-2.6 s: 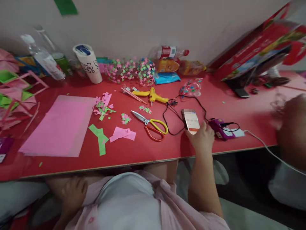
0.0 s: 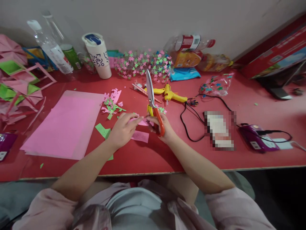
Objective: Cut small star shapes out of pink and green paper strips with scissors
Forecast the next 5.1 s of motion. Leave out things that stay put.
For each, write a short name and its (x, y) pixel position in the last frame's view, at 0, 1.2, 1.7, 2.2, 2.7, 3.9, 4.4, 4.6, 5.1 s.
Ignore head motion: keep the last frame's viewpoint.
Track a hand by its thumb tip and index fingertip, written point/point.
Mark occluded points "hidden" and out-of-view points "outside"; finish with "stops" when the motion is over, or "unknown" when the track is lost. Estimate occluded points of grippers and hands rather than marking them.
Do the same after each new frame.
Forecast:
scissors with red and yellow handles: (153, 107) (145, 123) (144, 127) stops
pink paper strip with star outlines: (140, 121) (114, 102) (119, 106) (119, 105) (120, 106) (119, 107) (122, 109) stops
left hand: (136, 123)/(144, 119) (114, 104)/(115, 107) (119, 107)/(119, 112) (119, 107)/(118, 112) (119, 106)/(118, 111) (114, 105)/(115, 110) (119, 108)/(115, 111) stops
right hand: (145, 116)/(149, 116) (136, 130)/(146, 131) (134, 135)/(146, 136) (134, 132)/(146, 137) (134, 132)/(146, 137) (135, 131)/(148, 133) (137, 131)/(147, 136) (138, 132)/(148, 140) (135, 131)/(146, 139)

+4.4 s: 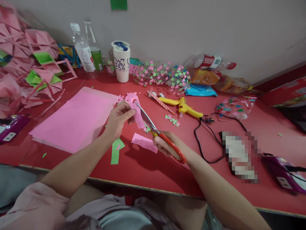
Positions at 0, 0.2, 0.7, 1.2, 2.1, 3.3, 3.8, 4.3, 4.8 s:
pink paper strip with star outlines: (136, 112) (137, 113) (136, 114) (136, 112) (132, 110) (130, 104) (127, 106) stops
left hand: (136, 110)/(131, 113) (135, 110)/(131, 114) (135, 111)/(131, 116) (137, 111)/(133, 116) (132, 109)/(129, 112) (133, 107)/(133, 109) (132, 104)/(131, 109) (131, 106)/(130, 110) (131, 107)/(130, 111)

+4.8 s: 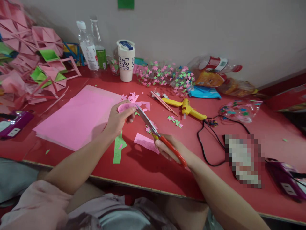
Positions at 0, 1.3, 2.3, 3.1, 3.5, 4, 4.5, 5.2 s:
pink paper strip with star outlines: (131, 107) (131, 108) (136, 107) (137, 108) (136, 108) (139, 104) (129, 100) (127, 98)
left hand: (135, 107)/(134, 111) (135, 107)/(134, 111) (139, 107)/(140, 115) (140, 108)/(140, 116) (139, 108)/(140, 116) (139, 111)/(140, 113) (133, 103)/(133, 108) (133, 103)/(131, 111)
right hand: (153, 141)/(162, 149) (151, 140)/(162, 147) (150, 138)/(156, 149) (149, 138)/(156, 149) (149, 138)/(158, 149) (151, 134)/(158, 145) (149, 136)/(158, 146) (148, 142)/(161, 147)

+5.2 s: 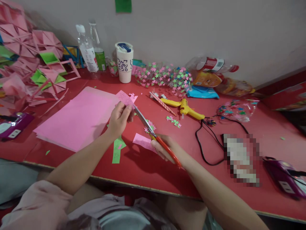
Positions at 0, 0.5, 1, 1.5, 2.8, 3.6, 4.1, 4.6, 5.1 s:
pink paper strip with star outlines: (126, 99) (128, 98) (128, 97) (128, 97) (129, 97) (128, 98) (127, 104) stops
left hand: (132, 104)/(130, 111) (133, 105)/(131, 112) (131, 105)/(128, 113) (131, 106)/(128, 113) (130, 106)/(127, 114) (130, 107)/(128, 113) (134, 109)/(134, 116) (135, 110)/(135, 119) (135, 109)/(135, 116)

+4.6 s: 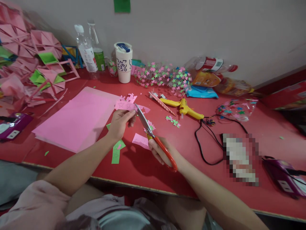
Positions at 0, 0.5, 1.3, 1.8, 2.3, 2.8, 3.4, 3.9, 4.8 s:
scissors with red and yellow handles: (153, 135) (152, 133) (173, 123) (161, 129) (154, 135) stops
pink paper strip with star outlines: (126, 105) (126, 104) (158, 129) (137, 100) (129, 95) (139, 100) stops
left hand: (134, 110)/(134, 119) (134, 109)/(134, 116) (154, 137)/(149, 141) (131, 109)/(128, 113) (125, 105)/(123, 109) (131, 109)/(130, 115) (131, 109)/(131, 113) (131, 108)/(131, 114) (130, 107)/(129, 110)
right hand: (145, 138)/(154, 149) (146, 137)/(154, 148) (156, 130)/(165, 139) (152, 137)/(159, 141) (145, 144)/(157, 147) (146, 142)/(158, 146) (147, 139)/(158, 147) (147, 139)/(157, 147) (146, 140)/(155, 148)

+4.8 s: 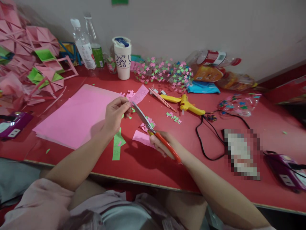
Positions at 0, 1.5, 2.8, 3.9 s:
pink paper strip with star outlines: (139, 95) (134, 94) (138, 102) (140, 107)

